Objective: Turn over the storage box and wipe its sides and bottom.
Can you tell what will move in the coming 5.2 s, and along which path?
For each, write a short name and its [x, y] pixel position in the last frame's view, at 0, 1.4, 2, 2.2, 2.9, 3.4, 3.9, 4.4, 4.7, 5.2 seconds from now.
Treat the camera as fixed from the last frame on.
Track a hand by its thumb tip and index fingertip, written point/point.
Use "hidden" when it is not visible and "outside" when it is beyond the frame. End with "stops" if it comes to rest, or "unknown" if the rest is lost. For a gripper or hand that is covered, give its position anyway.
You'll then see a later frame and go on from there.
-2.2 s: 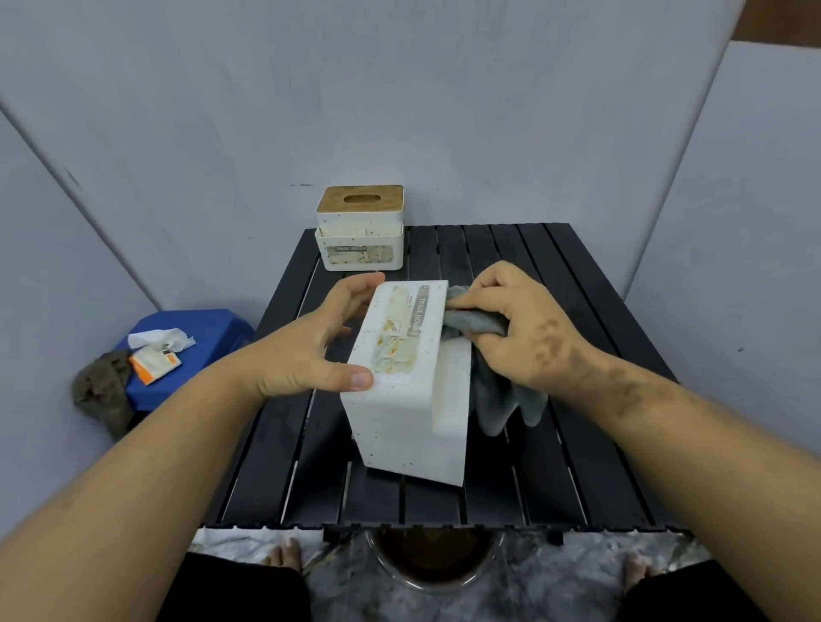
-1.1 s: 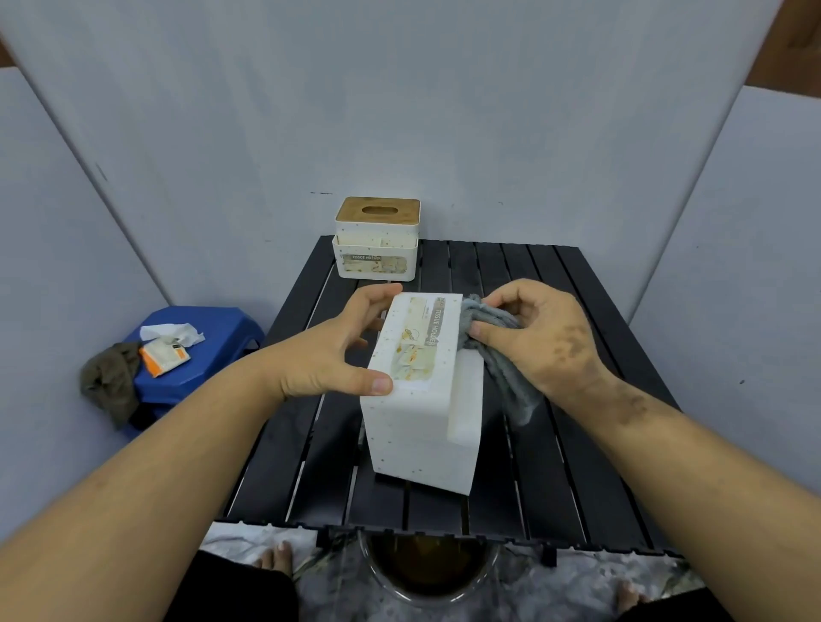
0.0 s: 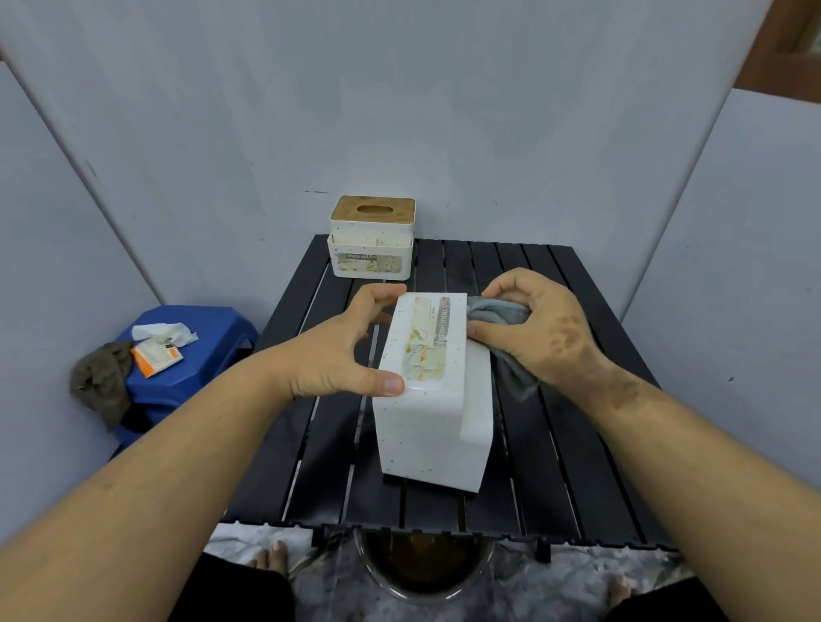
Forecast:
white plastic storage box: [432, 391] [447, 396] [444, 402] [446, 400] [446, 400] [445, 399] [448, 400] [457, 400] stops
grey cleaning cloth: [504, 339] [529, 342] [542, 410] [530, 402] [538, 417] [523, 412] [521, 412] [536, 411] [562, 398] [561, 397]
left hand: [408, 388]/[413, 298] [420, 391]/[422, 301] [436, 392]/[426, 299] [439, 398]/[425, 303] [438, 393]/[426, 301] [438, 396]/[428, 303] [445, 390]/[431, 300] [450, 398]/[435, 303] [439, 394]/[432, 303] [438, 392]/[433, 304]
right hand: [462, 329]/[484, 302] [509, 343]/[528, 314] [524, 407]/[527, 373] [499, 390]/[505, 364] [505, 458]/[519, 377] [471, 420]/[501, 377] [482, 420]/[507, 372] [505, 423]/[519, 370] [545, 421]/[554, 356] [549, 421]/[552, 361]

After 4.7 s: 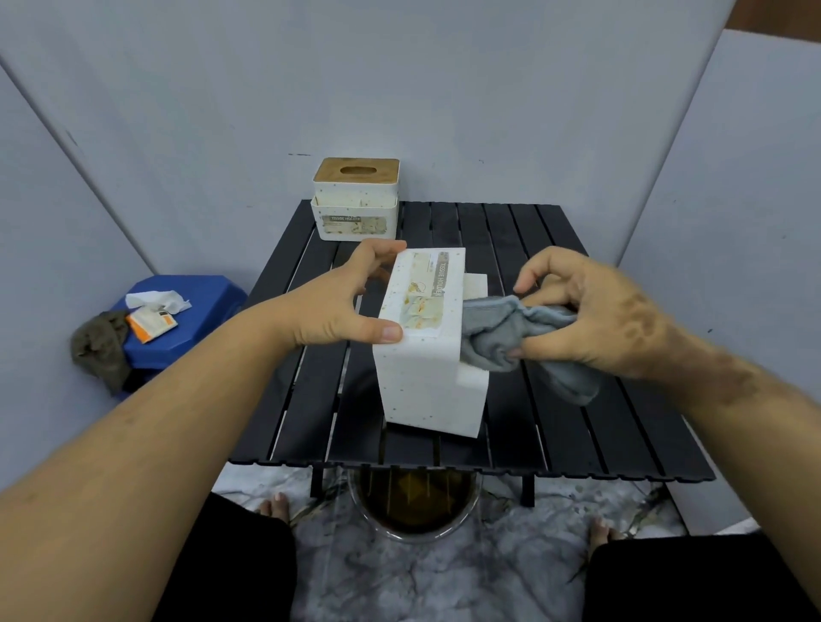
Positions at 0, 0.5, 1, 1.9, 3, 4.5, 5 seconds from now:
white plastic storage box: [430, 342] [430, 342] [430, 340] [439, 342] [449, 344] [441, 341] [439, 341]
grey cleaning cloth: [523, 336] [523, 336] [520, 334] [517, 298] [471, 260] [460, 254] [460, 262]
left hand: [408, 336]/[407, 255] [407, 335]/[407, 256] [415, 338]/[409, 257] [415, 337]/[416, 256] [416, 381]/[414, 261] [411, 381]/[397, 276] [413, 361]/[410, 326]
right hand: [507, 358]/[517, 297] [511, 358]/[516, 302] [509, 344]/[496, 299] [476, 269]/[487, 260] [441, 242]/[449, 238] [429, 235]/[437, 236] [427, 245]/[429, 242]

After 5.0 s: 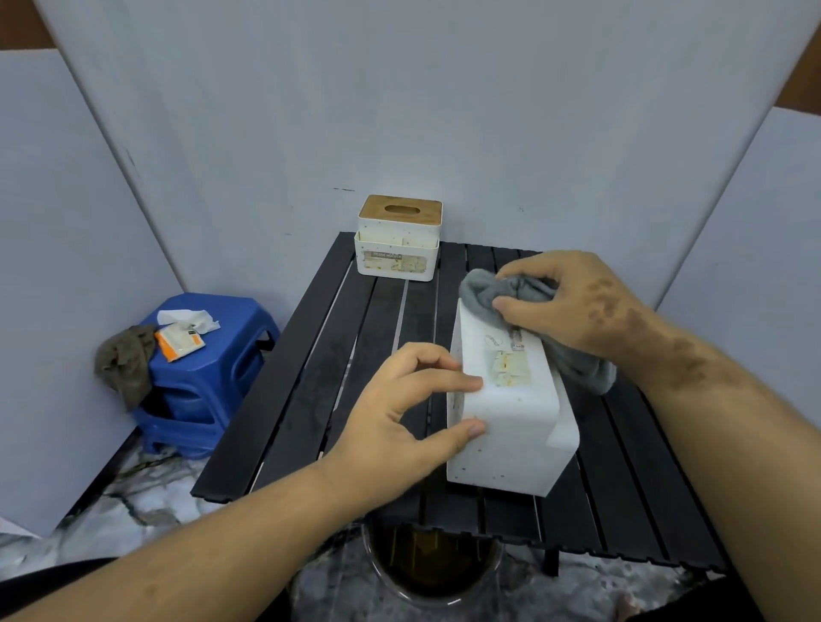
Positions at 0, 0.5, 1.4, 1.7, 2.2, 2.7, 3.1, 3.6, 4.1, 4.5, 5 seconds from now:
white plastic storage box: [508, 401] [511, 403] [520, 394] [521, 393] [517, 393] [522, 395] [532, 398] [541, 404] [538, 401] [550, 397] [563, 401]
grey cleaning cloth: [529, 318] [484, 309] [592, 406] [556, 423] [537, 404] [551, 412] [640, 324] [519, 308] [636, 406] [735, 473] [675, 465]
left hand: [478, 420]/[477, 381] [481, 422]/[474, 380] [509, 321]/[535, 304] [512, 328]/[532, 313] [513, 326]/[534, 309] [518, 332]/[537, 313] [507, 349]/[494, 307] [517, 357]/[501, 310] [517, 357]/[499, 320] [532, 350]/[506, 277] [536, 405]/[604, 383]
right hand: [496, 298]/[496, 295] [470, 308]/[464, 300] [592, 427]/[566, 383] [555, 447]/[536, 398] [542, 417]/[523, 375] [557, 425]/[524, 393] [625, 307]/[610, 284] [503, 309]/[494, 298] [611, 407]/[595, 379] [707, 473]/[711, 438] [642, 436]/[651, 421]

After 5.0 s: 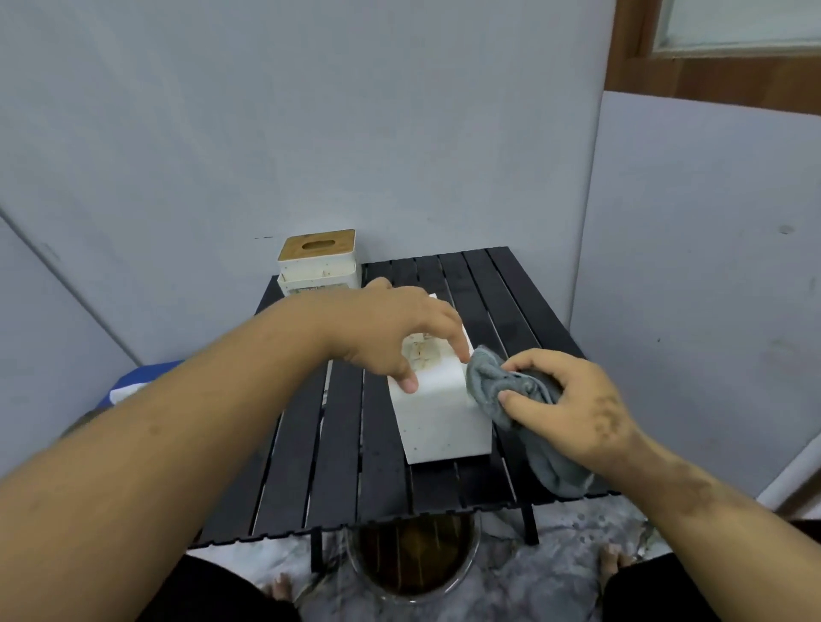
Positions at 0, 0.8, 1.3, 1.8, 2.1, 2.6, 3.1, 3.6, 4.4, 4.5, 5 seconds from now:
white plastic storage box: [437, 383] [441, 389] [448, 392] [450, 393] [421, 372] [369, 376] [351, 380] [359, 380] [372, 381] [379, 376] [384, 370]
grey cleaning cloth: [526, 413] [536, 424] [536, 423] [533, 400] [492, 364] [406, 358] [368, 353] [364, 363] [380, 327] [404, 306] [407, 296]
left hand: [416, 393]/[468, 361] [373, 407]/[477, 357] [393, 408]/[482, 377] [393, 398]/[473, 343] [392, 388]/[425, 310] [350, 410]/[346, 325] [349, 407]/[333, 327] [345, 418]/[332, 346] [339, 404]/[326, 339] [342, 403]/[328, 338] [346, 401]/[334, 339]
right hand: [501, 397]/[502, 383] [507, 389]/[512, 383] [506, 382]/[511, 377] [515, 368]/[520, 356] [478, 364]/[492, 335] [423, 370]/[388, 348] [367, 378]/[339, 346] [349, 396]/[329, 367] [360, 335]/[348, 317] [387, 304]/[380, 287] [400, 298]/[383, 281]

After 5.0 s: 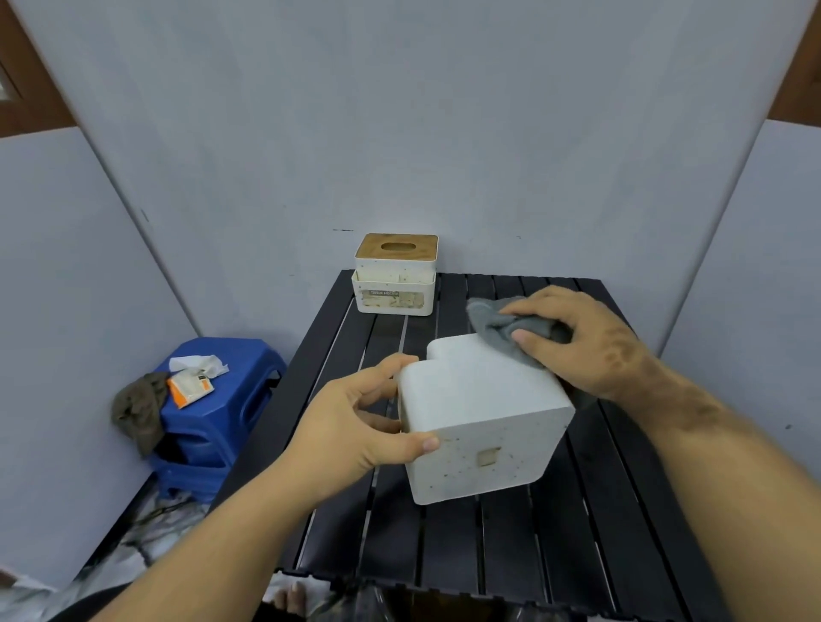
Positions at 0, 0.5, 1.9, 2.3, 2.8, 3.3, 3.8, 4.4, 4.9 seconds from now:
white plastic storage box: [482, 417] [483, 423] [479, 424] [478, 425] [486, 427] [490, 429] [498, 425] [494, 447] [484, 450]
grey cleaning cloth: [518, 332] [525, 337] [536, 391] [587, 408] [588, 407] [692, 410] [639, 431] [550, 423] [536, 369]
left hand: [434, 445]/[426, 366] [431, 448]/[428, 368] [432, 446]/[433, 373] [420, 445]/[424, 375] [426, 443]/[431, 355] [562, 441]/[538, 319] [547, 419]/[530, 328] [462, 470]/[439, 351] [440, 491]/[425, 362]
right hand: [509, 332]/[492, 309] [514, 335]/[500, 310] [536, 409]/[509, 380] [570, 381]/[551, 357] [567, 342]/[552, 327] [651, 355]/[632, 341] [606, 398]/[585, 370] [551, 443]/[513, 410] [531, 375]/[507, 350]

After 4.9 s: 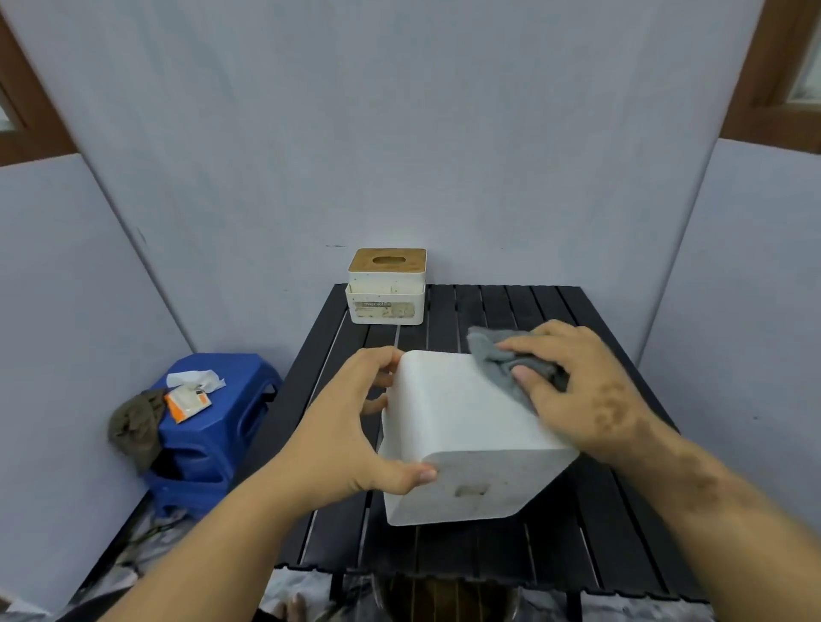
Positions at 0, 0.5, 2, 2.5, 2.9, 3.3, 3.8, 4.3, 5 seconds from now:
white plastic storage box: [472, 437] [467, 447] [498, 446] [500, 448] [513, 437] [477, 444] [474, 454] stops
grey cleaning cloth: [517, 364] [541, 374] [531, 364] [667, 406] [653, 405] [605, 419] [532, 419] [548, 415] [482, 386]
left hand: [433, 474]/[418, 361] [423, 488]/[403, 374] [437, 472]/[434, 366] [566, 466]/[528, 364] [530, 445]/[521, 339] [427, 458]/[418, 361] [409, 484]/[403, 389] [412, 481]/[402, 389] [415, 488]/[402, 393]
right hand: [514, 370]/[491, 348] [530, 368]/[507, 346] [531, 367]/[515, 355] [635, 367]/[615, 349] [621, 375]/[602, 358] [583, 397]/[564, 374] [529, 434]/[501, 413] [538, 424]/[506, 407] [421, 392]/[396, 375]

